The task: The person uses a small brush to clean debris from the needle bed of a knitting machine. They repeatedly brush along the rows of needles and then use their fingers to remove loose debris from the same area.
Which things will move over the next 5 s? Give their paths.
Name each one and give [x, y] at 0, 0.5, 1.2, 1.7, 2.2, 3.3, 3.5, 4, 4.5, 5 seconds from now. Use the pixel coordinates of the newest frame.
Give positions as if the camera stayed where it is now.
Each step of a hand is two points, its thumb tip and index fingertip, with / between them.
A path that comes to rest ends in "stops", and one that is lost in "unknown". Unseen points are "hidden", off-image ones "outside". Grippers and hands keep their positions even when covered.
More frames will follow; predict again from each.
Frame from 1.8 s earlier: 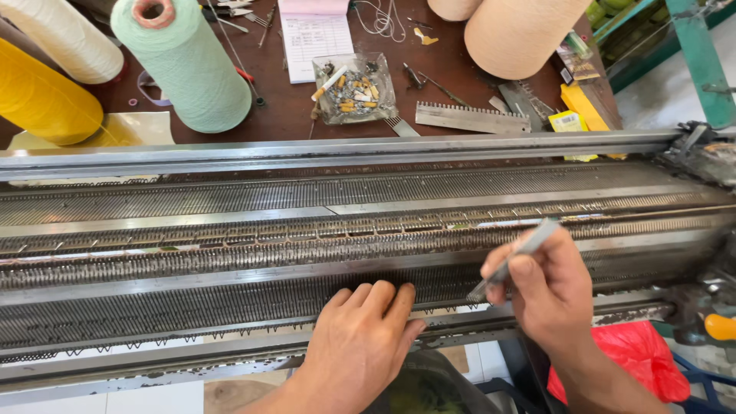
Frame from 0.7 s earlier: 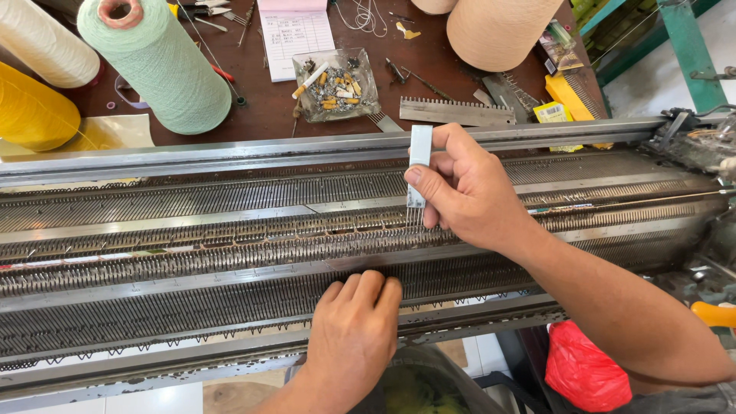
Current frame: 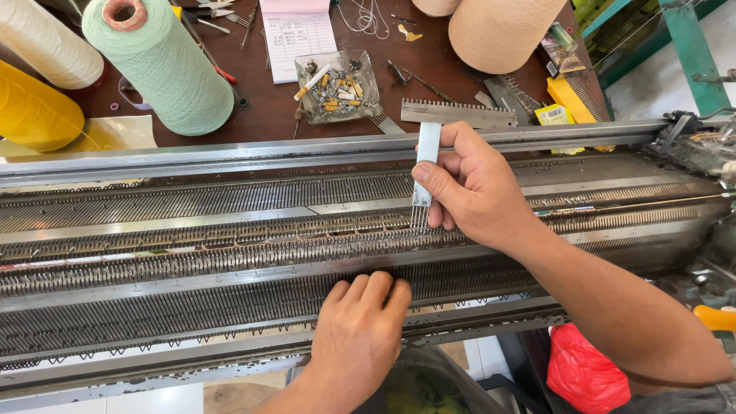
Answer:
small pale blue-grey pronged comb tool: [425, 173] [413, 168] [416, 176] [419, 174] [485, 194] [433, 176] [430, 178] [427, 177] [449, 186] [457, 270]
left hand: [379, 304]/[393, 302] [385, 304]/[394, 307] [384, 304]/[399, 301] [389, 303]/[400, 300] [416, 289]/[408, 299] [404, 300]/[415, 304] [403, 300]/[412, 304] [400, 298]/[409, 305] [402, 291]/[413, 292] [407, 291]/[414, 301]
right hand: [418, 168]/[422, 156] [407, 175]/[412, 160] [407, 168]/[411, 159] [418, 177]/[416, 162] [463, 201]/[484, 187] [424, 177]/[424, 167] [420, 171]/[421, 167] [416, 172]/[418, 168] [441, 196]/[442, 182] [460, 274]/[442, 258]

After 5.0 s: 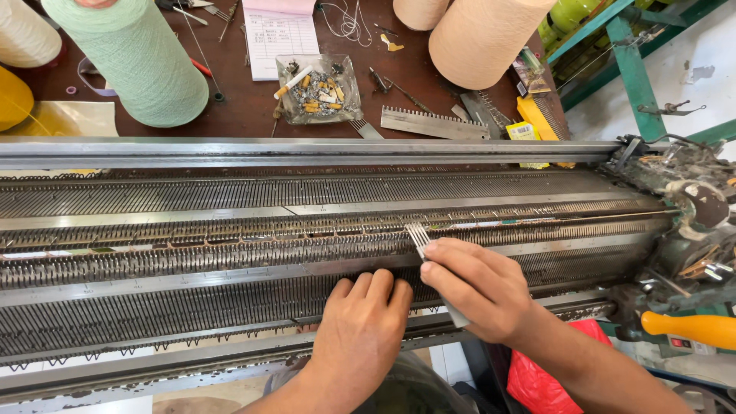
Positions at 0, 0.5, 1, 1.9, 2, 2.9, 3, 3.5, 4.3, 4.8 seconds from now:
small pale blue-grey pronged comb tool: [438, 276] [437, 270] [424, 273] [426, 273] [426, 272] [432, 272] [435, 275] [432, 170] [413, 183] [404, 184]
left hand: [385, 297]/[393, 307] [383, 294]/[391, 307] [386, 292]/[392, 307] [386, 287]/[393, 304] [386, 289]/[393, 304] [385, 303]/[393, 306] [387, 304]/[394, 306] [410, 303]/[395, 323] [387, 311]/[385, 301] [336, 211]/[334, 195]
right hand: [442, 280]/[424, 264] [442, 278]/[421, 262] [432, 283]/[417, 271] [423, 277]/[409, 267] [424, 279]/[411, 265] [450, 271]/[416, 260] [436, 272]/[416, 259] [425, 168]/[432, 167] [402, 183]/[400, 173] [396, 184]/[394, 172]

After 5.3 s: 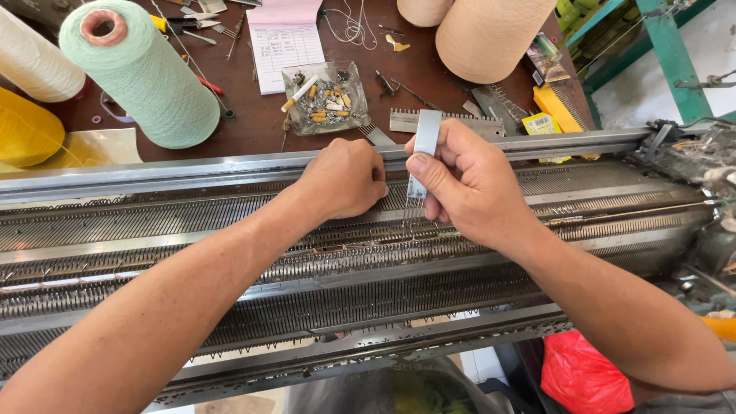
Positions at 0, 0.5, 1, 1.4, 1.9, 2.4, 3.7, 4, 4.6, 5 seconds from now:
small pale blue-grey pronged comb tool: [421, 163] [402, 189] [399, 191] [399, 193] [413, 312] [443, 280] [458, 283] [452, 284] [488, 225] [471, 225]
left hand: [384, 189]/[379, 190] [382, 183]/[384, 193] [385, 188]/[384, 197] [377, 190]/[385, 199] [372, 179]/[372, 189] [374, 202]/[356, 200] [404, 300]/[409, 319] [406, 300]/[410, 317] [402, 300]/[408, 317] [399, 303]/[407, 313]
right hand: [413, 161]/[411, 154] [394, 184]/[391, 187] [390, 186]/[386, 189] [388, 188]/[382, 189] [408, 317]/[401, 305] [433, 300]/[427, 285] [459, 288]/[443, 274] [457, 290]/[438, 275] [468, 228]/[468, 214] [451, 222]/[468, 217]

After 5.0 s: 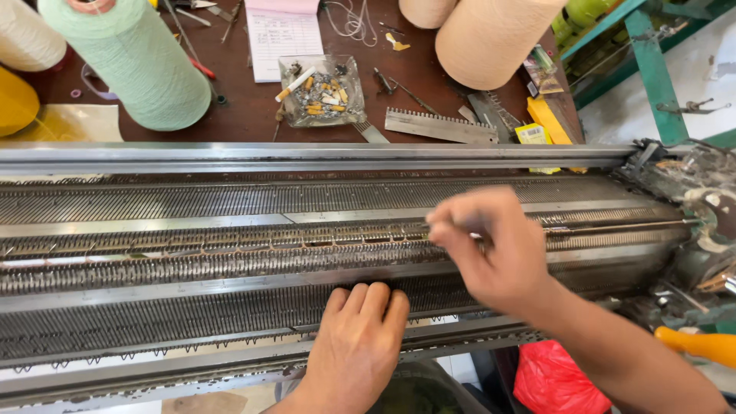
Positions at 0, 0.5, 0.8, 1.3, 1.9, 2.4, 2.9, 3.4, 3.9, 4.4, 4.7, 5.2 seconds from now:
small pale blue-grey pronged comb tool: [460, 230] [431, 281] [439, 303] [424, 283] [426, 284] [440, 177] [434, 179] [425, 184] [423, 186] [418, 182] stops
left hand: [382, 305]/[390, 316] [389, 303]/[390, 317] [386, 304]/[388, 321] [390, 296]/[392, 315] [388, 291]/[392, 313] [380, 317]/[389, 324] [387, 307]/[392, 316] [394, 307]/[393, 317] [400, 310]/[396, 317] [391, 308]/[391, 318] stops
right hand: [440, 226]/[457, 222] [441, 293]/[418, 275] [432, 309]/[424, 291] [423, 290]/[409, 275] [425, 292]/[411, 277] [439, 177]/[445, 160] [430, 177]/[424, 165] [421, 181]/[420, 173] [418, 183]/[418, 174] [416, 183]/[414, 171] stops

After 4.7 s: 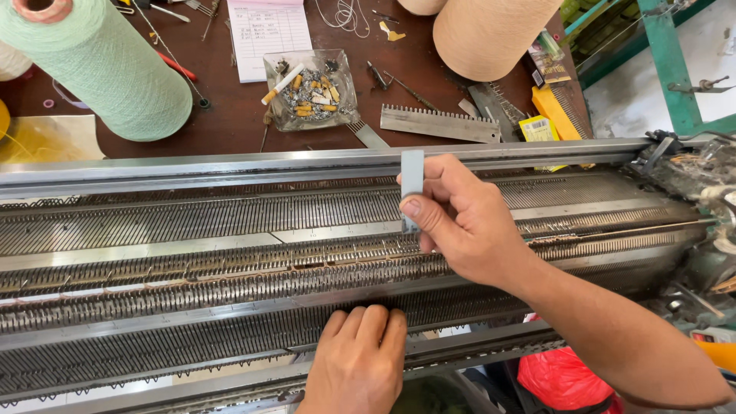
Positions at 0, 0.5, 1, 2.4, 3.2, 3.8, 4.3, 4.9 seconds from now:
small pale blue-grey pronged comb tool: [412, 193] [416, 197] [415, 204] [432, 190] [411, 193] [403, 198] [403, 202] [399, 207]
left hand: [389, 320]/[393, 320] [389, 324]/[394, 326] [382, 334]/[394, 337] [395, 313]/[395, 311] [381, 313]/[391, 313] [388, 320]/[389, 338] [377, 326]/[389, 334] [377, 331]/[389, 338]
right hand: [410, 199]/[408, 183] [412, 198]/[411, 184] [409, 204]/[410, 188] [430, 188]/[425, 175] [408, 199]/[407, 188] [399, 201]/[396, 187] [396, 204]/[392, 185] [396, 210]/[392, 196]

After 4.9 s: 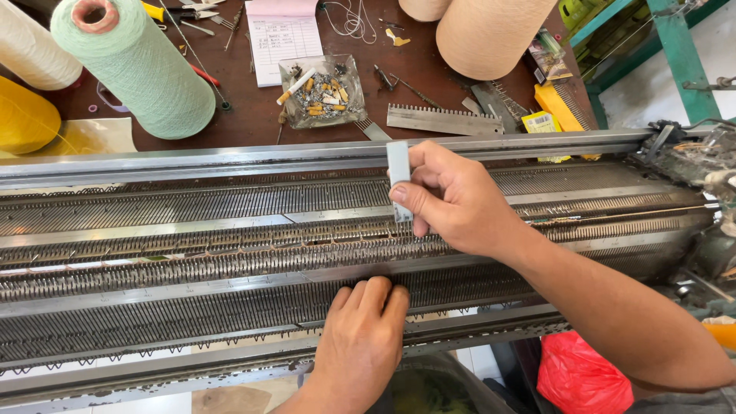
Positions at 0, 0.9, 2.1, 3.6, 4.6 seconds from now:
small pale blue-grey pronged comb tool: [400, 186] [409, 182] [368, 194] [388, 197] [384, 192]
right hand: [397, 189]/[393, 177] [407, 186]/[405, 174] [370, 197]/[355, 175] [391, 206]/[387, 185] [378, 183]/[367, 175]

